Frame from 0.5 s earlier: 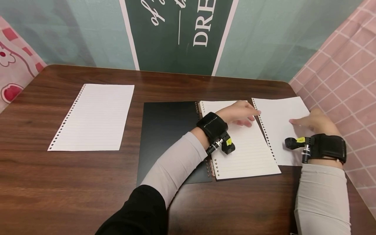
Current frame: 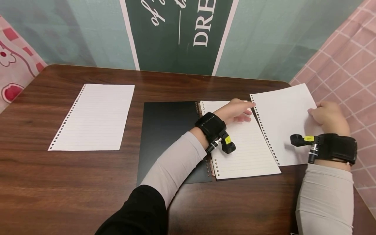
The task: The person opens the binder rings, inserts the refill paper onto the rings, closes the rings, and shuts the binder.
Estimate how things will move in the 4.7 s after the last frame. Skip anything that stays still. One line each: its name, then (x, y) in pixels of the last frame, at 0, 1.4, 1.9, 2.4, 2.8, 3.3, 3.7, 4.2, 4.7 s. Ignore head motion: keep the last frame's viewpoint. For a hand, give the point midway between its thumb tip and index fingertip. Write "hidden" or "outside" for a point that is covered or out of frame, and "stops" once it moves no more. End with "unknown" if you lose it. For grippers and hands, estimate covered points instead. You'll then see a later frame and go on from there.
white punched refill sheet: (289, 125) (287, 113) (284, 110) (280, 107) (274, 105) (263, 104) (257, 104) (240, 106) (234, 111)
left hand: (259, 106) (265, 119) (264, 117) (260, 112) (251, 110) (239, 109) (234, 107) (219, 107) (211, 109)
right hand: (321, 108) (314, 100) unknown

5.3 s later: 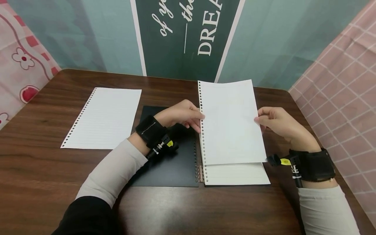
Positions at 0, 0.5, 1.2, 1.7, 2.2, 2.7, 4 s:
white punched refill sheet: (231, 122) (232, 130) (233, 137) (232, 140) stops
left hand: (207, 122) (207, 128) (208, 136) (208, 138) (207, 139) (207, 138) (213, 137)
right hand: (261, 120) (260, 128) (262, 134) (262, 137) (261, 139) (259, 139) (258, 139)

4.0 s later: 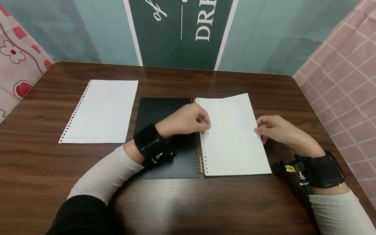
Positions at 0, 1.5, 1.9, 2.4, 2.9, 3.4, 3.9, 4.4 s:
left hand: (213, 129) (206, 164) (207, 165) (211, 169) (210, 116) (206, 105) stops
right hand: (260, 130) (260, 130) (260, 130) (260, 131) (261, 124) (248, 112) (244, 121) (243, 121)

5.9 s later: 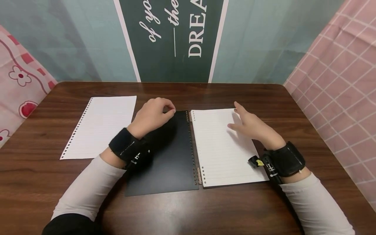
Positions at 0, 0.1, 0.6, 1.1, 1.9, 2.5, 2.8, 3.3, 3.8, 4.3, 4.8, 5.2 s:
left hand: (178, 111) (175, 110) (165, 106) (144, 102) (108, 103) (89, 108) (87, 110) (87, 117) (85, 116) (84, 116) (80, 116) (83, 109)
right hand: (236, 113) (236, 110) (221, 104) (208, 103) (183, 106) (173, 110) (169, 111) (163, 113) (158, 114) (154, 114) (152, 113) (151, 112)

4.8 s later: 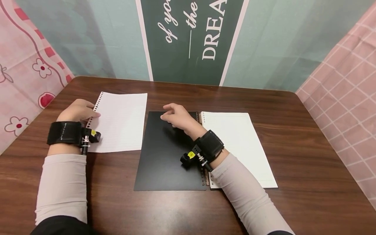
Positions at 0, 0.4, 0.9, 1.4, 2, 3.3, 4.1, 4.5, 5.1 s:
white punched refill sheet: (117, 122) (119, 116) (119, 111) (127, 108) (137, 106) (149, 110) (160, 114) (167, 116) (176, 119)
left hand: (96, 111) (99, 104) (100, 98) (107, 94) (119, 93) (127, 101) (136, 106) (142, 110) (151, 113)
right hand: (165, 112) (164, 111) (162, 111) (160, 112) (160, 113) (173, 110) (185, 111) (192, 111) (203, 112)

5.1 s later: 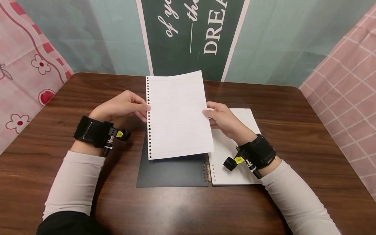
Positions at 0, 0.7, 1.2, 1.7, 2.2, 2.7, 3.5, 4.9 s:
white punched refill sheet: (177, 116) (191, 122) (203, 126) (214, 128) (223, 131) (233, 133) (240, 139) (236, 143)
left hand: (152, 110) (165, 118) (176, 123) (187, 127) (195, 130) (204, 130) (212, 134) (213, 136)
right hand: (205, 108) (219, 113) (232, 116) (244, 119) (254, 120) (263, 124) (268, 130) (248, 143)

